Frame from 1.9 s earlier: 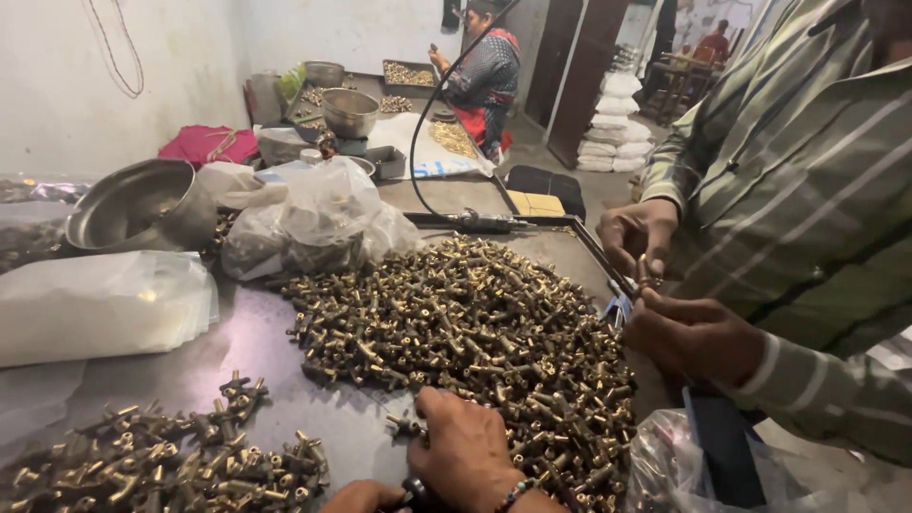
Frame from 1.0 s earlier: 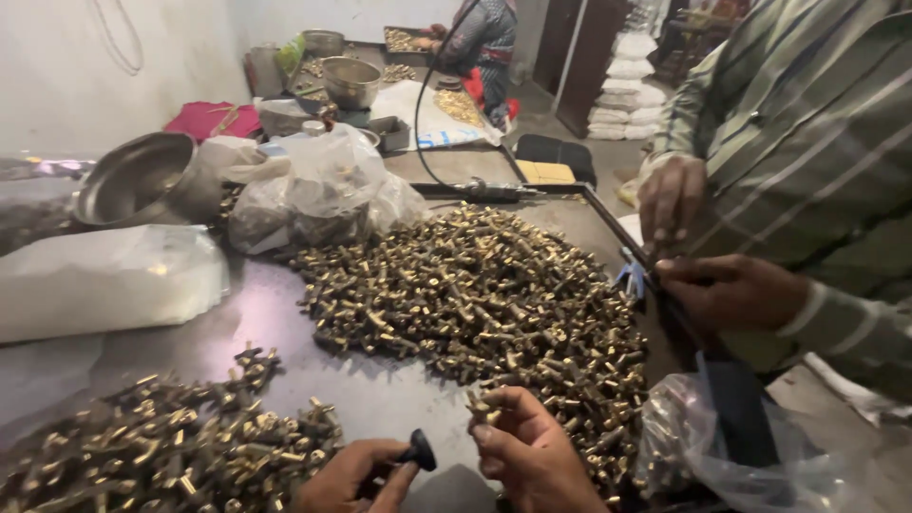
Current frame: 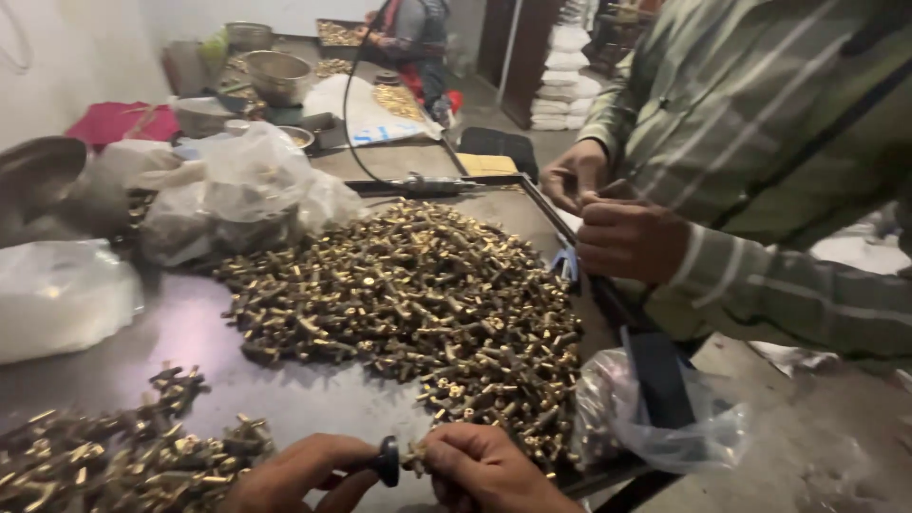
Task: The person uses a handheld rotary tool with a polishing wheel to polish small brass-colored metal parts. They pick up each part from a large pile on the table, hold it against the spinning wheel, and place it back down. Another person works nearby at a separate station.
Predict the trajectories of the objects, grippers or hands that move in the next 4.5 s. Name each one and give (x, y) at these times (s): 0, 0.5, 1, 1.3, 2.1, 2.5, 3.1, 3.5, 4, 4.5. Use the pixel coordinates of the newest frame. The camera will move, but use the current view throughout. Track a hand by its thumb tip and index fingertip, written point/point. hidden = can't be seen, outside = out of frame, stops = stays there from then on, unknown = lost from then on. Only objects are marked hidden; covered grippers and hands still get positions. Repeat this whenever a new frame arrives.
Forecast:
black round knob tool: (386, 462) (403, 459) (395, 459) (417, 465) (363, 449) (375, 470) (374, 468) (379, 465) (388, 468) (395, 469)
small brass fitting: (415, 457) (420, 457) (413, 458) (421, 437) (441, 388) hidden hidden hidden hidden hidden
small brass fitting: hidden hidden hidden hidden hidden hidden (494, 390) (424, 433) (428, 459) (437, 461)
left hand: (372, 481)/(379, 448) (385, 480)/(390, 454) (377, 471)/(382, 445) (387, 485)/(399, 466) (351, 467)/(340, 454) (363, 489)/(355, 464) (364, 486)/(356, 460) (367, 486)/(362, 465) (373, 492)/(374, 459) (381, 491)/(379, 468)
right hand: (434, 442)/(430, 468) (427, 452)/(422, 460) (424, 455)/(428, 468) (440, 444)/(435, 472) (449, 387)/(437, 411) (532, 303)/(494, 296) (509, 347)/(490, 351) (447, 414)/(432, 410) (449, 440)/(440, 435) (456, 442)/(448, 447)

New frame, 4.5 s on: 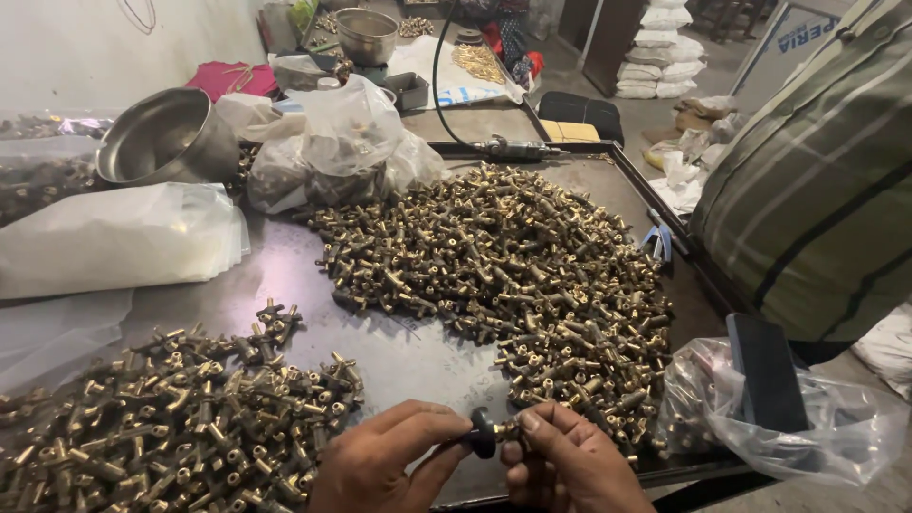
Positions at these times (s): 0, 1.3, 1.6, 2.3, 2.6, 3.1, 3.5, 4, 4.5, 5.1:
black round knob tool: (480, 432) (479, 451) (490, 448) (490, 461) (496, 469) (501, 458) (499, 469) (514, 467) (519, 446) (539, 425)
small brass fitting: (512, 432) (501, 450) (507, 453) (514, 460) (518, 468) (525, 460) (524, 465) (533, 465) (541, 442) (555, 433)
left hand: (466, 451)/(465, 428) (460, 465)/(470, 430) (471, 459)/(471, 435) (470, 477)/(471, 443) (472, 478)/(477, 459) (484, 468)/(480, 441) (461, 485)/(474, 466) (477, 479)/(495, 457) (499, 457)/(501, 421) (511, 422)/(518, 410)
right hand: (532, 416)/(523, 420) (510, 470)/(516, 442) (520, 457)/(512, 432) (531, 470)/(516, 454) (526, 483)/(518, 462) (532, 472)/(522, 451) (531, 477)/(519, 467) (542, 480)/(530, 461) (554, 462)/(553, 434) (561, 440)/(552, 429)

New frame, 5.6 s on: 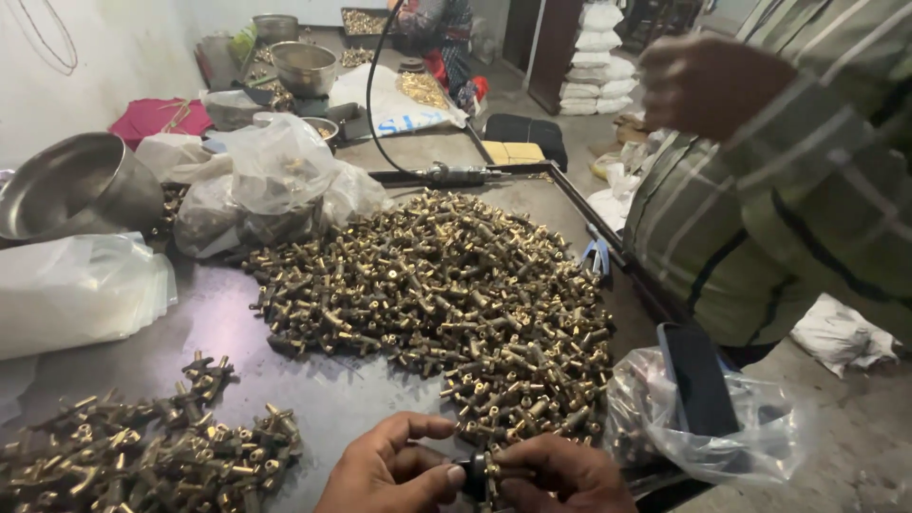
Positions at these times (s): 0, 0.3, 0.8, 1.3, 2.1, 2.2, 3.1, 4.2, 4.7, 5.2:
black round knob tool: (475, 476) (470, 462) hidden hidden (402, 448) (400, 443) (413, 440) hidden (530, 283) (540, 320)
left hand: (453, 470)/(448, 427) (451, 460)/(456, 439) (470, 449)/(475, 432) (507, 389)/(512, 375) (388, 454)/(388, 428) (389, 459)/(389, 434) (396, 455)/(397, 434) unknown
right hand: (511, 489)/(503, 466) (508, 481)/(505, 453) (499, 406)/(513, 436) (595, 468)/(586, 446) (449, 378)/(448, 355) (427, 375)/(429, 362) (471, 447)/(462, 434) (490, 446)/(479, 440) unknown

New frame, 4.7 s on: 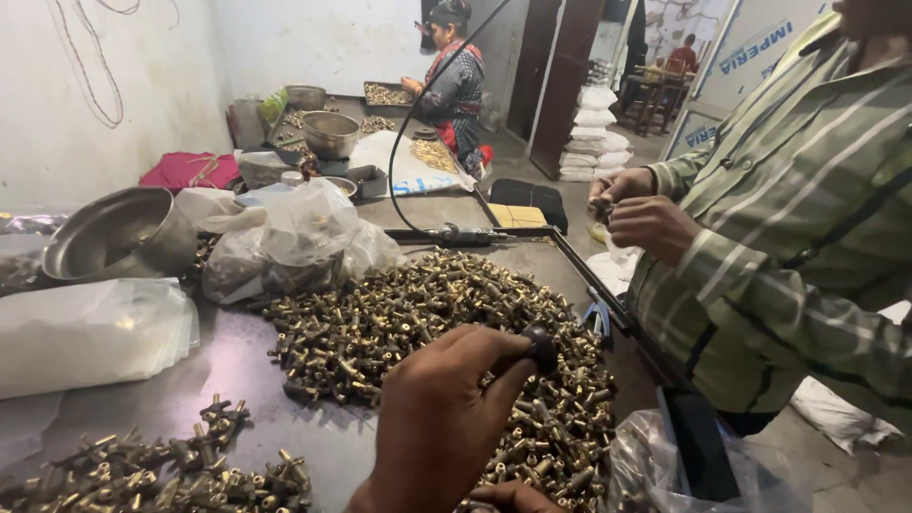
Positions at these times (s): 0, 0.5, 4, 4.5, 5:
black round knob tool: (539, 349) (546, 383) hidden hidden hidden
left hand: (526, 367)/(520, 347) (536, 397)/(528, 376) unknown

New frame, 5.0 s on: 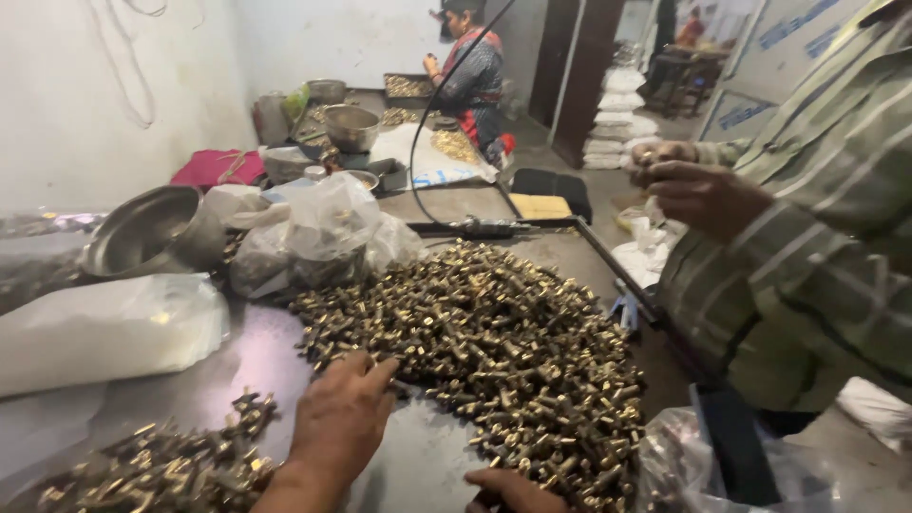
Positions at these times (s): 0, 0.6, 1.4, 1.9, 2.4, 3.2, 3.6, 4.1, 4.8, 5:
small brass fitting: hidden hidden hidden hidden hidden hidden hidden hidden (490, 491) (492, 509)
left hand: (384, 395)/(381, 366) (386, 402)/(394, 378) outside/(473, 492) outside outside outside outside (216, 480)/(203, 481) (458, 508)/outside outside/(463, 511)

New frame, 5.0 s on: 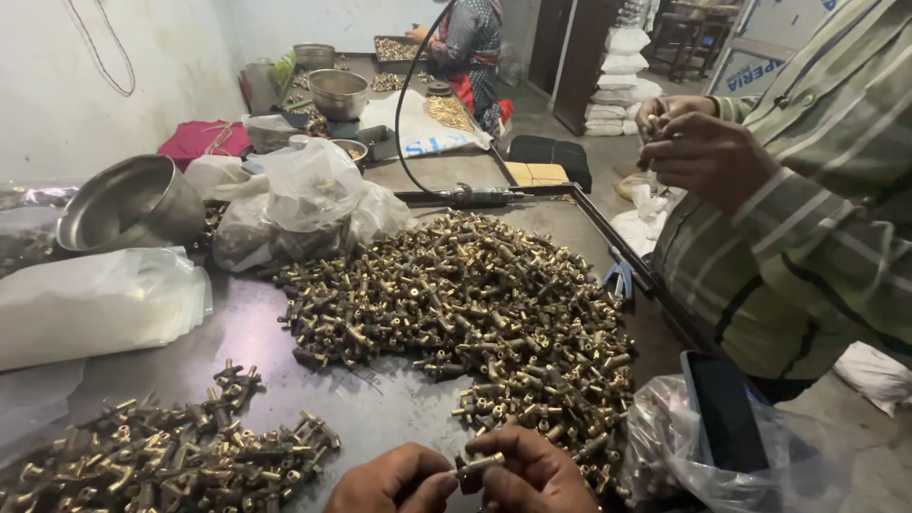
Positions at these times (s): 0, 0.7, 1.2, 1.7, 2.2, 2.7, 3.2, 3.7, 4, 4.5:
small brass fitting: (475, 467) (484, 493) (561, 482) (543, 474) (556, 497) hidden hidden hidden hidden hidden
small brass fitting: hidden hidden hidden (493, 471) (502, 489) (544, 466) hidden hidden hidden hidden
small brass fitting: hidden hidden hidden hidden hidden hidden hidden (431, 443) (432, 460) (479, 473)
left hand: (447, 480)/(446, 471) (465, 488)/(456, 486) (450, 417)/(443, 413) (480, 478)/(466, 465) (472, 499)/outside (485, 441)/(475, 422) (455, 406)/(443, 405) (440, 458)/(429, 402) (437, 470)/(421, 450) (463, 490)/(462, 459)
right hand: (493, 470)/(477, 445) (509, 474)/(507, 486) (565, 425)/(541, 447) (511, 458)/(495, 451) (516, 491)/(501, 460) (564, 447)/(543, 453) (533, 446)/(520, 434) (524, 464)/(507, 439) (507, 458)/(498, 443) (503, 465)/(492, 464)

